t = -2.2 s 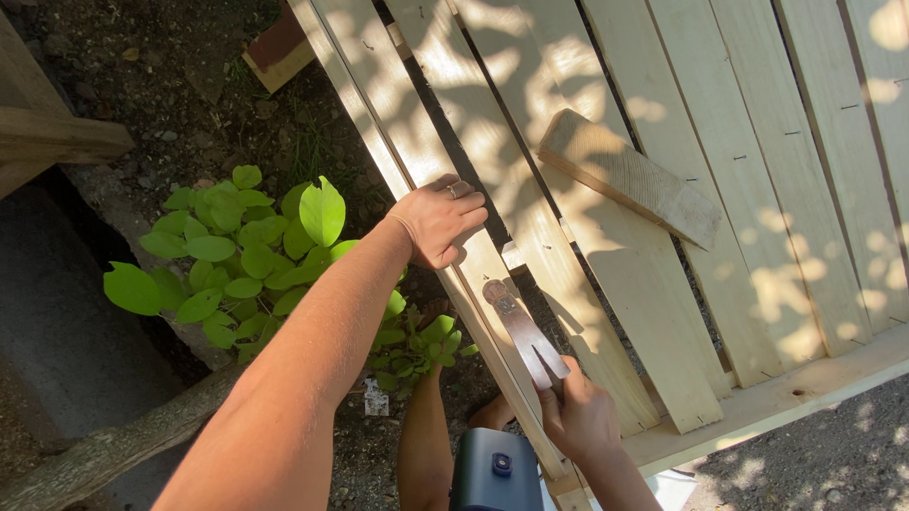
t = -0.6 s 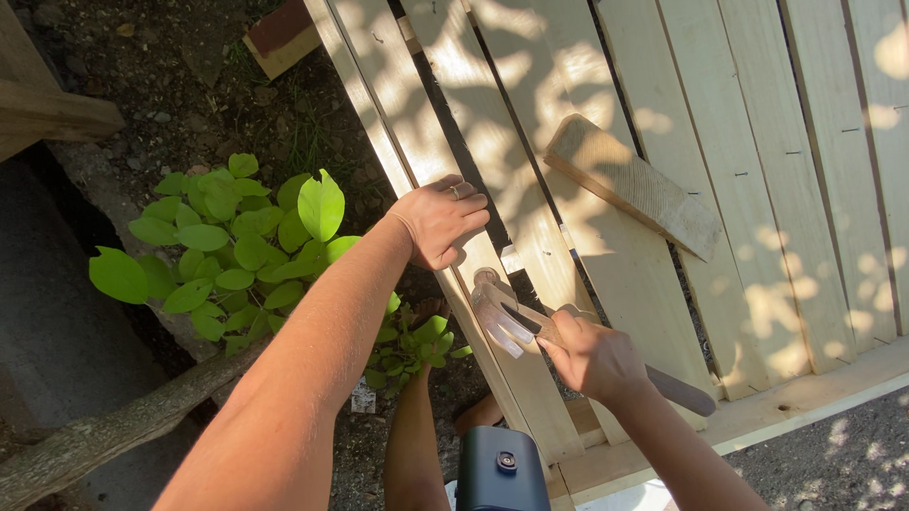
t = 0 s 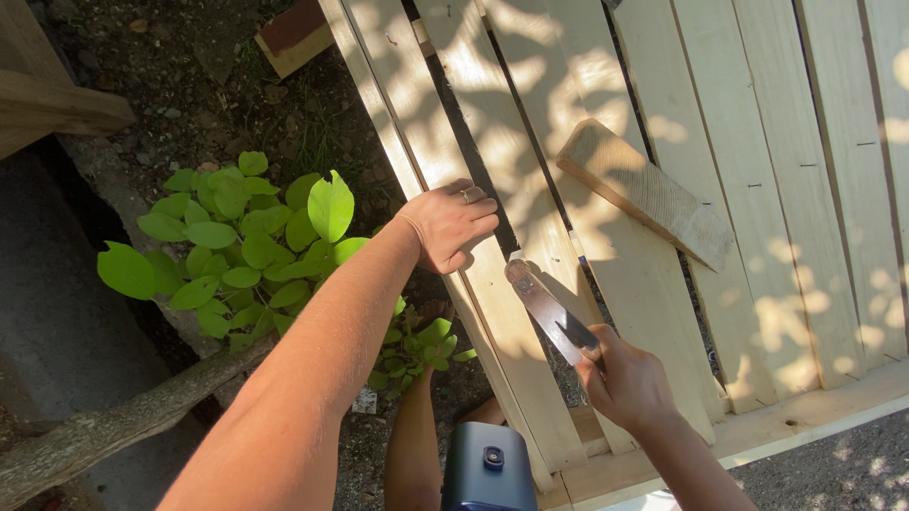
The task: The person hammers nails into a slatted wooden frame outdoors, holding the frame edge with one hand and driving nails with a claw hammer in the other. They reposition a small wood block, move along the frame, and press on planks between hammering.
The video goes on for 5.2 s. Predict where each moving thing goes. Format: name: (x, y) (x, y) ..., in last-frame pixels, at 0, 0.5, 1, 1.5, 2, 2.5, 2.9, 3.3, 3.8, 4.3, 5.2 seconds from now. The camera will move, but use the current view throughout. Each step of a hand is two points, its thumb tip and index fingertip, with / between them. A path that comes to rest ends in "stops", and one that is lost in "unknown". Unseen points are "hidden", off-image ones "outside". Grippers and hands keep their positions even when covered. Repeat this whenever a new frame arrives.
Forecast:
claw hammer with dark wooden handle: (565, 326) (538, 339) (527, 332) (531, 315) (533, 313) (541, 313) (573, 343) (547, 333) (545, 332) (536, 332) (540, 63)
left hand: (458, 253)/(477, 224) (455, 251)/(493, 207) (456, 211)/(469, 161) (414, 168)/(378, 139) (417, 168)/(378, 139) (364, 201)/(342, 187) (404, 322)/(383, 309) (416, 337)/(397, 324) (423, 348)/(406, 335) (428, 327)/(410, 311) (386, 80)/(337, 71)
right hand: (579, 359)/(583, 335) (551, 357)/(564, 348) (537, 357)/(553, 353) (536, 340)/(546, 338) (536, 351)/(541, 330) (539, 340)/(556, 334) (559, 356)/(570, 357) (544, 359)/(561, 339) (534, 358)/(554, 336) (534, 358)/(546, 354) (540, 100)/(553, 70)

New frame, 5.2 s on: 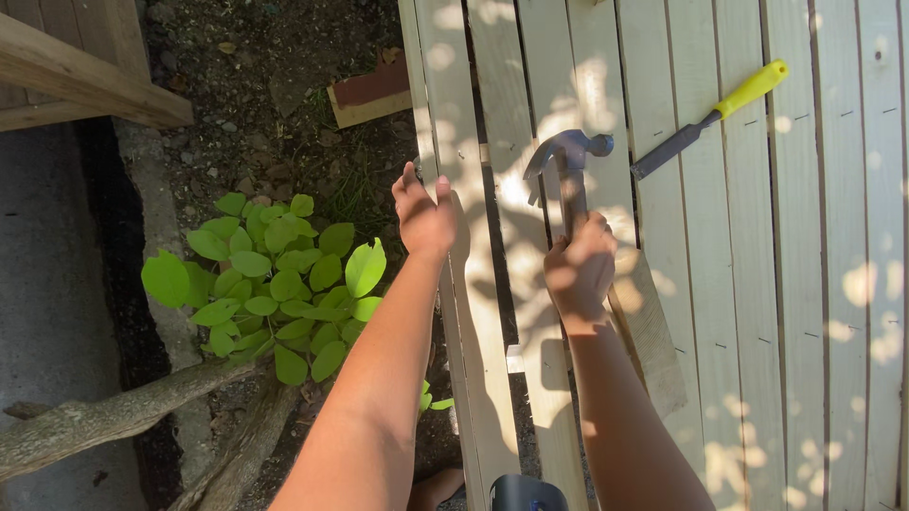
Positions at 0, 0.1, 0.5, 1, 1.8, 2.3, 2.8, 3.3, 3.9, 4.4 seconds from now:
claw hammer with dark wooden handle: (574, 206) (577, 182) (574, 190) stops
left hand: (446, 181)/(407, 161) (442, 176)/(413, 154) (442, 182)/(415, 158) (444, 188)/(418, 164) (476, 61)/(497, 12) (482, 43)/(505, 3) (442, 93)/(480, 84) (406, 131)/(485, 112) (415, 115)/(478, 112) (414, 125)/(480, 115)
right hand: (567, 234)/(584, 215) (568, 214)/(585, 194) (466, 190)/(487, 144) (470, 192)/(490, 148) (496, 57)/(549, 26) (496, 54)/(543, 34) (465, 127)/(516, 151) (422, 168)/(497, 164) (425, 176)/(491, 165) (597, 243)/(611, 238)

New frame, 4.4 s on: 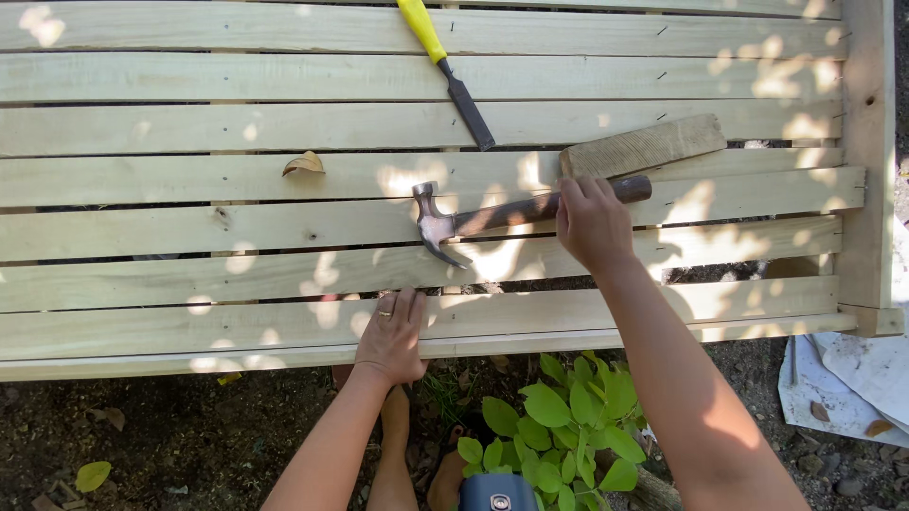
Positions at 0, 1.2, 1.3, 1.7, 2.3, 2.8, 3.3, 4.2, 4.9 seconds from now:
claw hammer with dark wooden handle: (514, 213) (514, 213) (514, 213) (521, 216) (485, 347) (508, 341) (539, 374) (463, 377) (495, 366)
wedge-shaped wood block: (643, 148) (381, 240) (386, 268) (404, 279) (405, 285) (407, 287) (413, 293) (394, 295) (402, 294)
left hand: (421, 354)/(419, 293) (383, 278)/(376, 261) (379, 292)/(370, 268) (389, 302)/(374, 276) (395, 308)/(378, 290) (391, 307)/(378, 289) (393, 307)/(378, 292) (382, 304)/(375, 289) (375, 304)/(375, 288)
right hand: (563, 201)/(559, 187) (450, 227)/(445, 157) (486, 225)/(483, 164) (505, 230)/(514, 212) (491, 387)/(509, 378) (514, 396)/(526, 388) (509, 425)/(512, 414) (469, 415)/(480, 408) (493, 408)/(497, 420)

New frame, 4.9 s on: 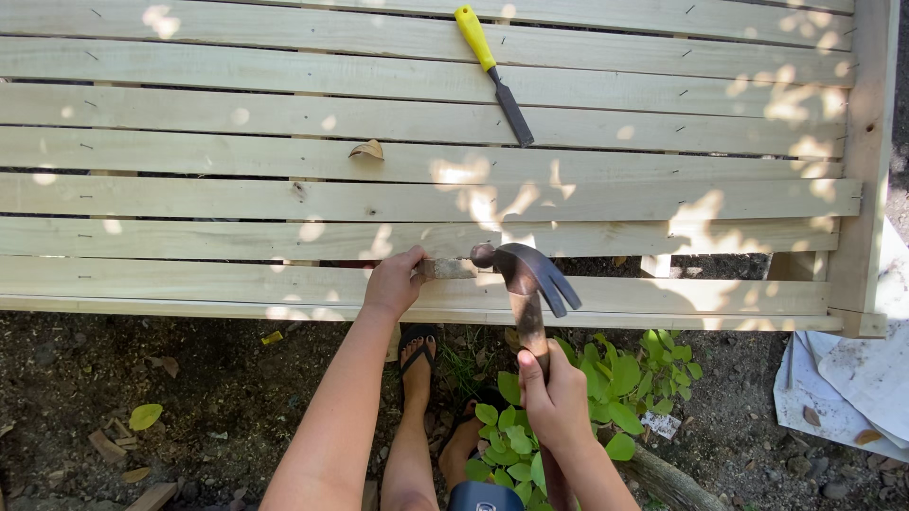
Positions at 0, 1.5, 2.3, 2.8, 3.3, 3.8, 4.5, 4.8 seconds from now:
claw hammer with dark wooden handle: (530, 324) (516, 358) (534, 359) (515, 326) (513, 331) (520, 340) (527, 308) (528, 307)
left hand: (423, 274)/(424, 260) (455, 326)/(444, 289) (455, 326)/(445, 289) (455, 325)/(445, 287) (431, 348)/(421, 309) (431, 298)/(395, 243) (450, 277)/(446, 256) (453, 251)/(435, 217)
right hand: (527, 355)/(528, 367) (515, 373)/(525, 364) (521, 371)/(533, 353) (515, 353)/(529, 353) (513, 356)/(526, 358) (513, 340)/(518, 357) (521, 314)/(535, 333) (518, 307)/(536, 330)

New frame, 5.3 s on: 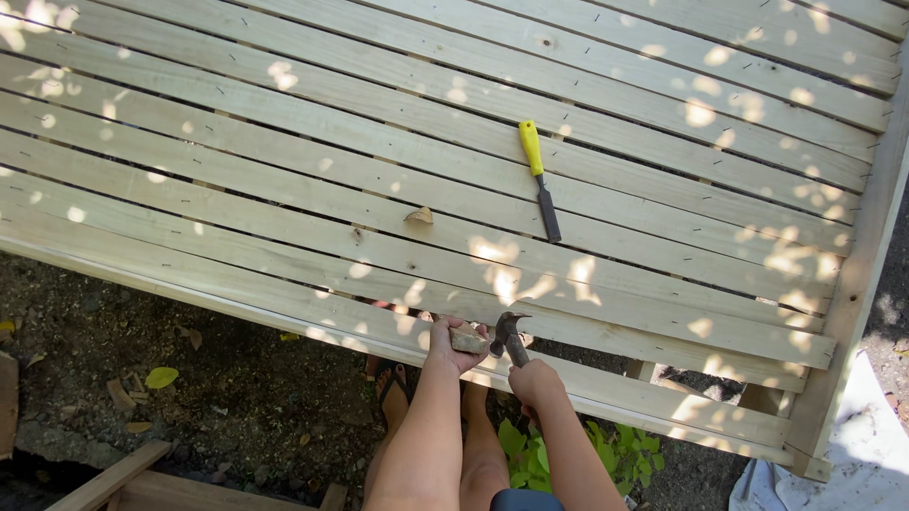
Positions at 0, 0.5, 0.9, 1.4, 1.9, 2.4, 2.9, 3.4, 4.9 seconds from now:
claw hammer with dark wooden handle: (517, 352) (515, 334) (539, 366) (435, 352) (355, 357) (351, 353) (275, 333) (290, 328) (291, 346)
wedge-shaped wood block: (467, 341) (502, 346) (373, 321) (246, 339) (238, 327) (276, 303) (289, 280) stops
left hand: (465, 308)/(485, 312) (493, 315)/(503, 320) (373, 299)/(391, 302) (213, 328)/(263, 321) (209, 314)/(256, 325) (257, 288)/(290, 290) (271, 263)/(302, 265) (275, 260)/(303, 261) (268, 271)/(306, 281)
right hand: (511, 368)/(522, 389) (512, 360)/(521, 378) (515, 347)/(527, 370) (413, 347)/(421, 345) (338, 355)/(346, 355) (331, 355)/(342, 357) (258, 368)/(291, 348) (276, 368)/(297, 368) (274, 359)/(293, 368)

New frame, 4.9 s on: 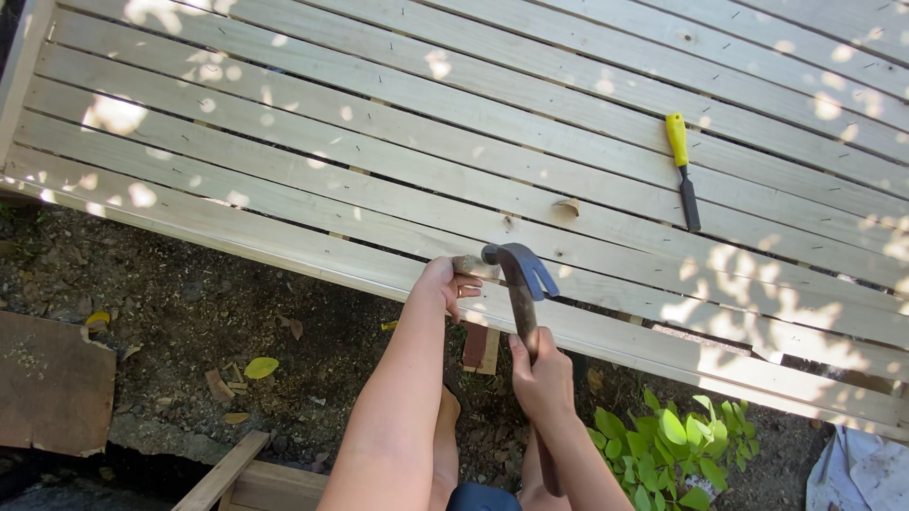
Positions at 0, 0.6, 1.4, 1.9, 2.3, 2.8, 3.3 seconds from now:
claw hammer with dark wooden handle: (524, 319) (601, 313) (517, 325) (515, 323) (535, 322) (566, 347) (531, 314)
left hand: (457, 253)/(489, 263) (450, 256)/(478, 257) (424, 268)/(420, 266) (400, 322)/(381, 319) (398, 336)/(378, 335) (451, 299)/(424, 283) (456, 242)/(478, 257)
right hand: (510, 331)/(525, 340) (571, 351)/(571, 355) (524, 347)/(539, 344) (516, 338)/(531, 335) (534, 353)/(545, 331) (547, 361)/(554, 361) (511, 323)/(517, 322)

